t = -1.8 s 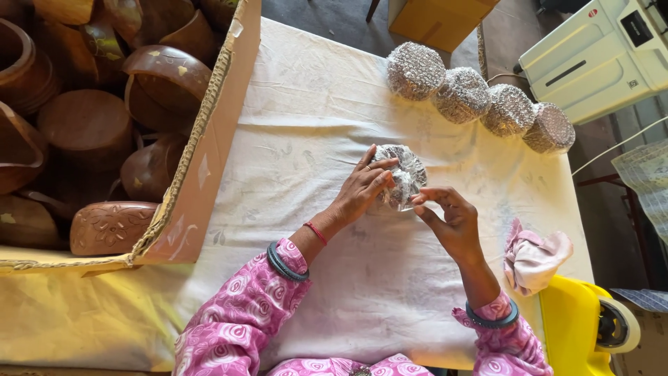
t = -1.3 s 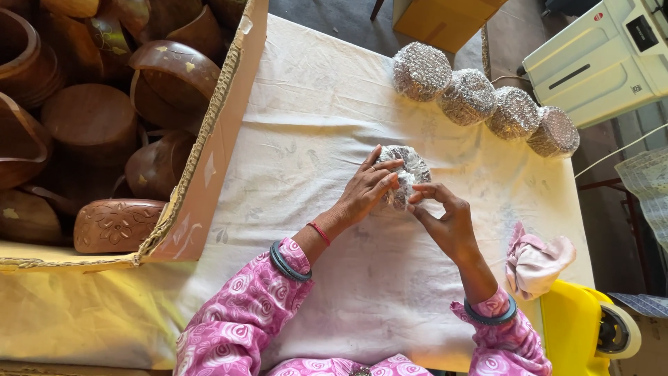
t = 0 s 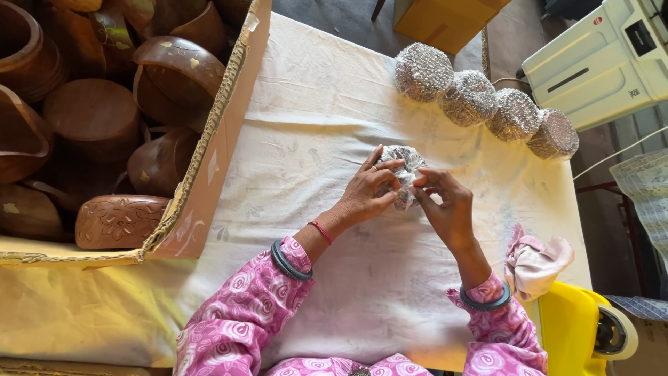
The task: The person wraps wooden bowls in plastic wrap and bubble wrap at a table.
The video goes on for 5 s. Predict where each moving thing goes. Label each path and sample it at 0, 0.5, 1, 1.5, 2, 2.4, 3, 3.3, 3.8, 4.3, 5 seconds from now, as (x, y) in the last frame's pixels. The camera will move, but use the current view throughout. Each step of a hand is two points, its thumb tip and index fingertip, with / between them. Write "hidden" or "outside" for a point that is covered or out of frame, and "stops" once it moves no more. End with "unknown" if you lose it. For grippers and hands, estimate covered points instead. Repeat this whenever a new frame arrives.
left hand: (393, 195)/(393, 194) (391, 195)/(392, 192) (397, 188)/(393, 191) (400, 193)/(396, 191) (401, 194)/(393, 191) (398, 196)/(405, 158) (398, 193)/(393, 149) (399, 191)/(397, 163) (401, 190)/(403, 162) (401, 190)/(408, 162) (401, 189)/(405, 158)
right hand: (413, 187)/(420, 170) (409, 196)/(415, 175) (409, 196)/(415, 176) (406, 191)/(408, 174) (411, 179)/(416, 162) (417, 177)/(420, 167) (420, 179)/(422, 171) (422, 178)/(423, 171) (421, 176)/(424, 170) (414, 172)/(418, 167) (413, 165)/(440, 139)

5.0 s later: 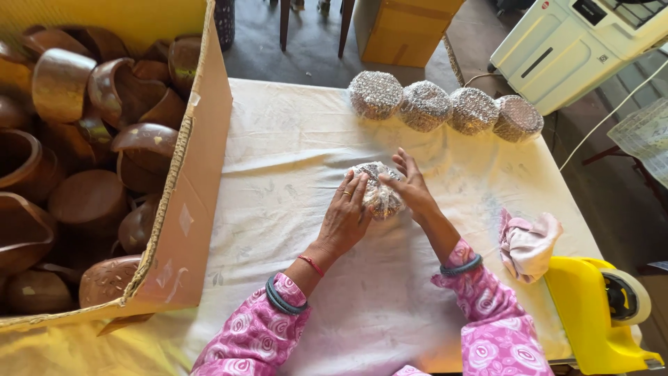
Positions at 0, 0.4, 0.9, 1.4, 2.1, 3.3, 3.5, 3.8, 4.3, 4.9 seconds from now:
bubble-wrapped wooden bowl: (376, 190) (374, 187) (372, 190) (369, 198) (363, 193) (362, 191) (363, 190) (374, 190) (366, 189) (364, 191)
left hand: (371, 206)/(366, 176) (371, 204)/(346, 168) (371, 207)/(354, 177) (360, 210)/(349, 183) (352, 210)/(343, 181) (351, 208)/(343, 178) (355, 208)/(345, 180) (365, 207)/(352, 177) stops
right hand: (381, 180)/(401, 149) (402, 184)/(406, 169) (384, 200)/(381, 186) (648, 321)/(650, 321) (626, 337)/(623, 334) (631, 373)/(628, 368) outside (545, 297)/(543, 294) (369, 176)/(373, 176) (362, 182)/(379, 169)

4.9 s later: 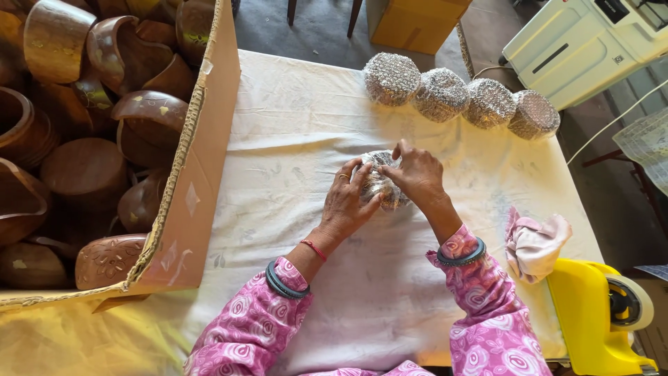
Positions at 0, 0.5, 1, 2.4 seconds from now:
bubble-wrapped wooden bowl: (381, 180) (390, 181) (391, 181) (377, 193)
left hand: (382, 196)/(368, 162) (383, 191)/(366, 160) (369, 178)/(361, 170) (331, 146)/(367, 133)
right hand: (379, 170)/(397, 158) (435, 172)/(437, 169) (420, 188)/(418, 184) (400, 230)/(395, 188)

